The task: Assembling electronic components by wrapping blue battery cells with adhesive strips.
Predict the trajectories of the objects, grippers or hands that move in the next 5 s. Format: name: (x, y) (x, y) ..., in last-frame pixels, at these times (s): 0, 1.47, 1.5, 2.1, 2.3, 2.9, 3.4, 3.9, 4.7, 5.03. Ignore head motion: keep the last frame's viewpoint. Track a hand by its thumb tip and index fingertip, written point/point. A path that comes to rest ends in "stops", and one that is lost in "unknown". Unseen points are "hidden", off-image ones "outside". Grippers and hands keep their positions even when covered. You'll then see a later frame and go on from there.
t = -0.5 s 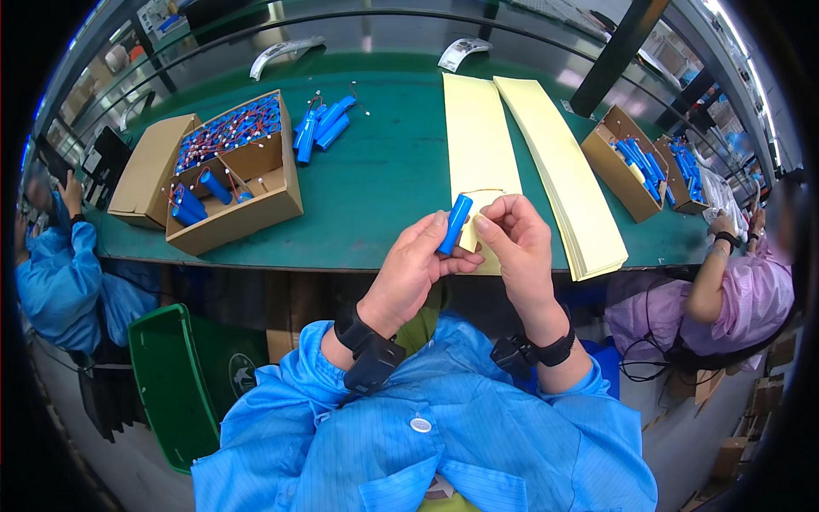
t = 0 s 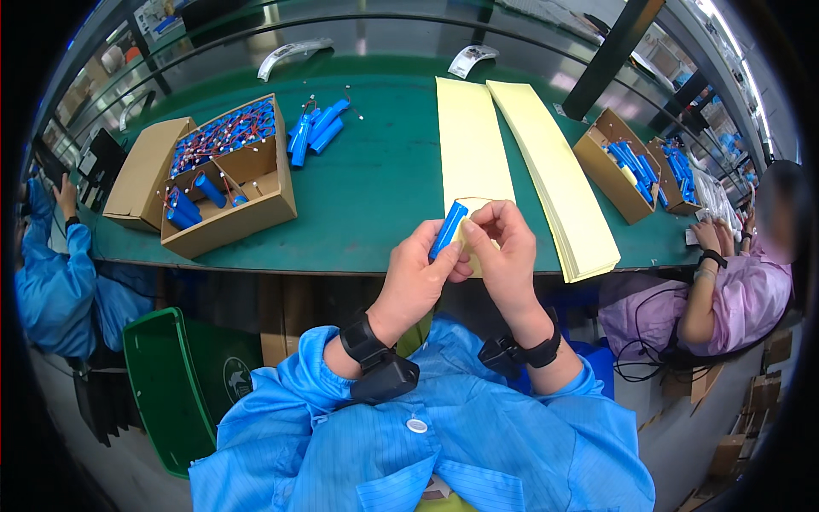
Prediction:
blue battery cell with wire: (448, 229) (635, 128) (635, 128) hidden hidden hidden hidden hidden hidden hidden
blue battery cell with wire: hidden hidden hidden (430, 187) (447, 210) (448, 211) (449, 235) (453, 243) (442, 229) (503, 302)
small yellow adhesive strip: hidden hidden hidden hidden hidden (524, 248) (478, 243) (466, 246) (455, 233) (506, 299)
left hand: (458, 240)/(464, 232) (331, 153)/(322, 145) (330, 152)/(321, 145) (431, 195)/(424, 202) (448, 216)/(439, 223) (448, 220)/(442, 221) (447, 223)/(473, 233) (446, 229)/(473, 246) (458, 244)/(462, 241) (502, 295)/(529, 320)
right hand: (470, 225)/(478, 216) (631, 126)/(631, 131) (628, 128)/(629, 131) (474, 255)/(475, 240) (463, 250)/(468, 247) (540, 246)/(548, 238) (490, 228)/(498, 222) (472, 232)/(482, 230) (498, 224)/(516, 178) (525, 270)/(470, 269)

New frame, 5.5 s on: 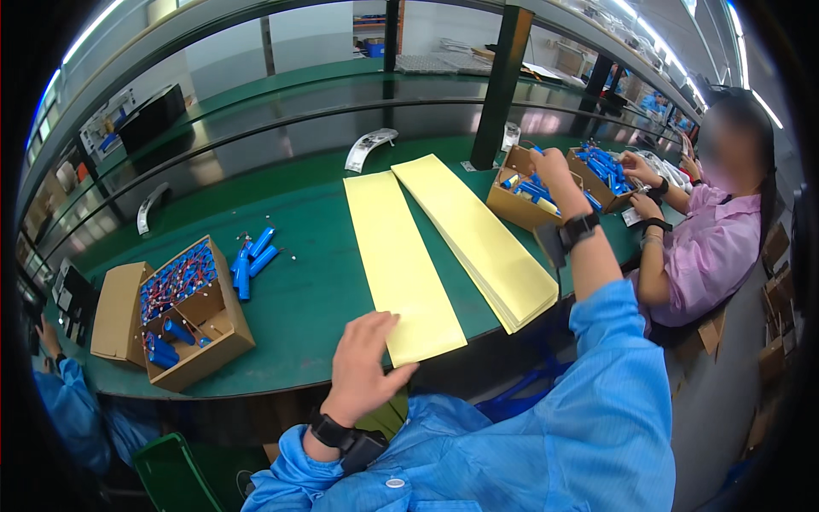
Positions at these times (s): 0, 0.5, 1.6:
long yellow backing sheet: (398, 265) (391, 261) outside
left hand: (398, 350)/(392, 319) (416, 357)/(408, 346) outside
right hand: (524, 152)/(529, 162) (461, 349)/(442, 298) (401, 415)/(383, 408)

